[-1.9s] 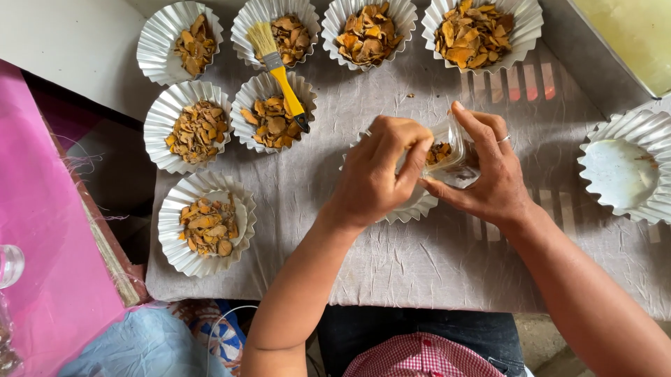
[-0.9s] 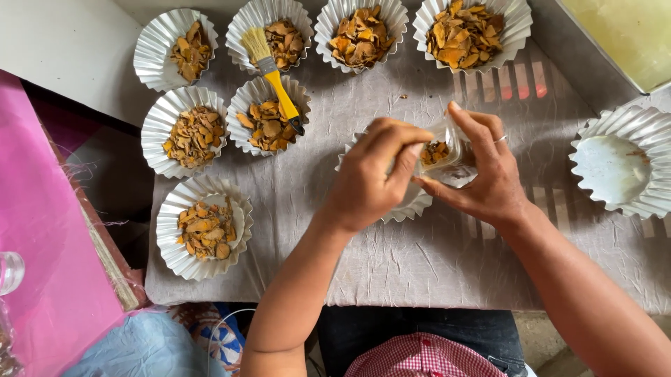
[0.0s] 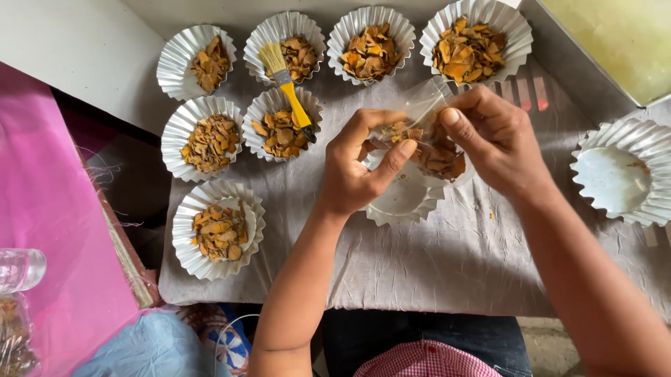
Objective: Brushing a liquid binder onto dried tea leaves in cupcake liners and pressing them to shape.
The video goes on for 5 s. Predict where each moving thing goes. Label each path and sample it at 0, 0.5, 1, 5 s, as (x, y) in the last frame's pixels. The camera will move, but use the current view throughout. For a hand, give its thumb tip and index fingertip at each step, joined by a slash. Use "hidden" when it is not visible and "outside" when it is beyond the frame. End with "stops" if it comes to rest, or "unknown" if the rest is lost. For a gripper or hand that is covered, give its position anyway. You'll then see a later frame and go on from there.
clear plastic bag of dried slices: (425, 136) (415, 150) (405, 154) hidden
left hand: (410, 144)/(404, 118) (404, 143)/(406, 127) (411, 146)/(401, 115) (375, 137)/(370, 128)
right hand: (439, 120)/(436, 123) (422, 123)/(419, 133) (421, 122)/(418, 127) unknown

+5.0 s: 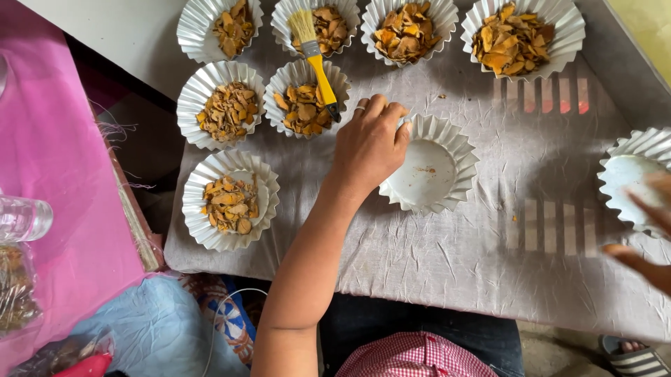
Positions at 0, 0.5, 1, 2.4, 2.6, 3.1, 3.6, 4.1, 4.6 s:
yellow-handled brush: (317, 63) (317, 63) (317, 63) (470, 49) (408, 71) (402, 105) (241, 232) (300, 227) (300, 174)
fluted metal tin: (427, 164) (447, 125) (490, 128) (520, 117) (514, 127) stops
fluted metal tin: (640, 182) (657, 248) (647, 248) stops
fluted metal tin of dried slices: (306, 99) (306, 99) (306, 99) (395, 109) (406, 118) stops
fluted metal tin of dried slices: (231, 200) (231, 200) (231, 200) (231, 200) (231, 200) (231, 200) (227, 191) (306, 160) (313, 104)
left hand: (405, 125)/(401, 115) (395, 123)/(401, 107) (390, 86)/(389, 74) (458, 97)/(462, 95) (401, 94)/(408, 90) (415, 117)/(413, 106) (269, 220)/(250, 212) (320, 210)/(320, 197) (317, 164)/(322, 127)

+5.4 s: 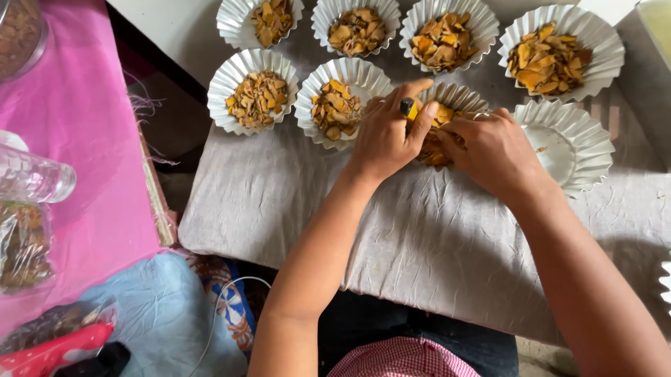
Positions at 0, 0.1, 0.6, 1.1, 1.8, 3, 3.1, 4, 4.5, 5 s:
yellow-handled brush: (410, 109) (410, 108) (414, 123) (387, 110) (389, 112) (399, 109) (397, 111) (408, 118) stops
dried orange slice: hidden hidden (512, 118) hidden hidden (563, 156) stops
left hand: (436, 105)/(432, 82) (431, 107)/(429, 88) (439, 112)/(433, 105) (410, 92)/(405, 86) (413, 97)/(409, 92) (418, 95)/(415, 91) (418, 94)/(414, 91) (433, 111)/(429, 103) (432, 103)/(427, 93) (428, 100)/(424, 93)
right hand: (437, 137)/(445, 133) (452, 129)/(454, 122) (523, 118)/(521, 120) (454, 119)/(458, 110) (450, 113)/(458, 107) (456, 124)/(449, 117) (449, 133)/(447, 123) (560, 123)/(561, 109) (446, 161)/(445, 157) (443, 151)/(446, 151)

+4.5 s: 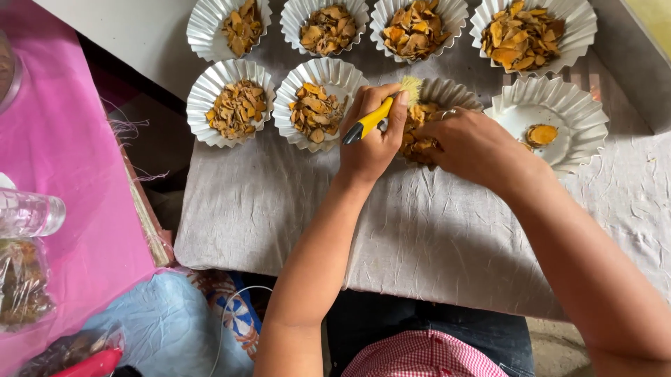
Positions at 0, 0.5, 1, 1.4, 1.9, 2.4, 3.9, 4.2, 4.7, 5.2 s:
yellow-handled brush: (382, 111) (380, 110) (360, 116) (367, 109) (370, 109) (364, 115) (375, 115) (383, 123) (373, 112) (369, 110)
dried orange slice: hidden hidden (446, 103) (528, 109) hidden hidden hidden hidden hidden hidden
left hand: (404, 96)/(398, 87) (400, 94)/(395, 87) (394, 104)/(399, 99) (391, 94)/(389, 91) (391, 94)/(389, 90) (395, 99)/(398, 95) (400, 101)/(405, 103) (405, 104)/(408, 102) (398, 97)/(397, 91) (392, 93)/(391, 89)
right hand: (428, 152)/(427, 148) (425, 143)/(429, 141) (449, 103)/(446, 108) (521, 110)/(533, 111) (423, 155)/(424, 144) (439, 111)/(436, 109) (445, 112)/(447, 106) (459, 103)/(458, 103) (563, 118)/(562, 113) (429, 132)/(426, 125)

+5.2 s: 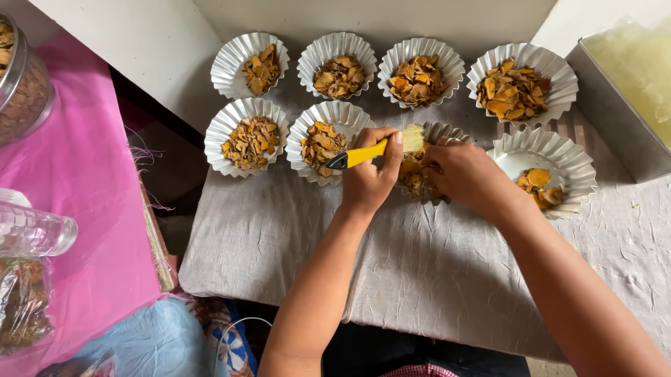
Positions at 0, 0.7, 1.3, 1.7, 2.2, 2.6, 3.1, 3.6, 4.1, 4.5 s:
yellow-handled brush: (376, 150) (408, 171) (389, 153) (383, 152) (382, 151) (385, 161) (390, 153) (375, 150) (379, 152) (382, 146)
dried orange slice: hidden hidden hidden hidden hidden hidden hidden hidden (439, 144) (504, 142)
left hand: (398, 136)/(396, 132) (426, 156)/(423, 149) (407, 143)/(405, 132) (403, 137)/(398, 130) (403, 136)/(398, 130) (411, 146)/(411, 141) (407, 142)/(406, 138) (393, 134)/(391, 130) (403, 139)/(405, 135) (404, 138)/(402, 135)
right hand: (429, 171)/(426, 164) (442, 151)/(445, 137) (506, 154)/(512, 137) (409, 168)/(411, 161) (414, 180)/(415, 171) (440, 153)/(438, 145) (531, 162)/(535, 154) (404, 176)/(406, 167) (439, 144)/(437, 137) (509, 153)/(506, 140)

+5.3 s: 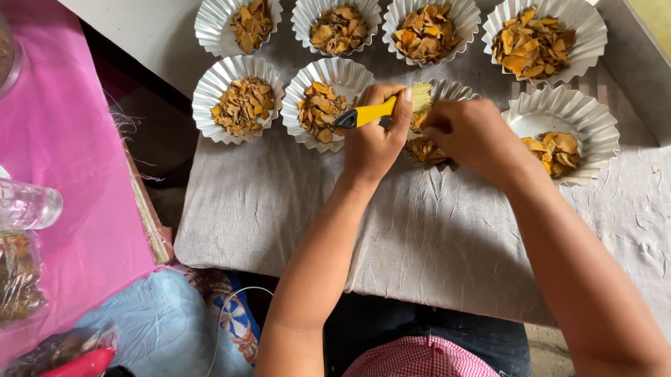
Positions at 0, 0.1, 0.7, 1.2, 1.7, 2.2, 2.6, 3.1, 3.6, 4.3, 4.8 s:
yellow-handled brush: (384, 109) (382, 107) (406, 116) (396, 114) (382, 112) (390, 115) (388, 109) (391, 106) (387, 105) (402, 115) (390, 108)
dried orange slice: hidden hidden hidden hidden (440, 111) (462, 84) (535, 87) hidden hidden hidden hidden
left hand: (407, 94)/(406, 91) (407, 92)/(407, 88) (426, 109)/(425, 104) (417, 97)/(416, 95) (406, 95)/(409, 90) (417, 105)/(416, 98) (411, 97)/(408, 91) (413, 94)/(409, 89) (408, 91)/(408, 92) (429, 109)/(428, 103) (419, 97)/(418, 92)
right hand: (428, 133)/(430, 130) (436, 121)/(438, 112) (564, 118)/(571, 111) (436, 161)/(453, 154) (443, 127)/(446, 112) (460, 100)/(461, 91) (527, 111)/(530, 92) (457, 126)/(449, 109) (445, 120)/(442, 111) (475, 98)/(473, 80) (548, 129)/(554, 122)

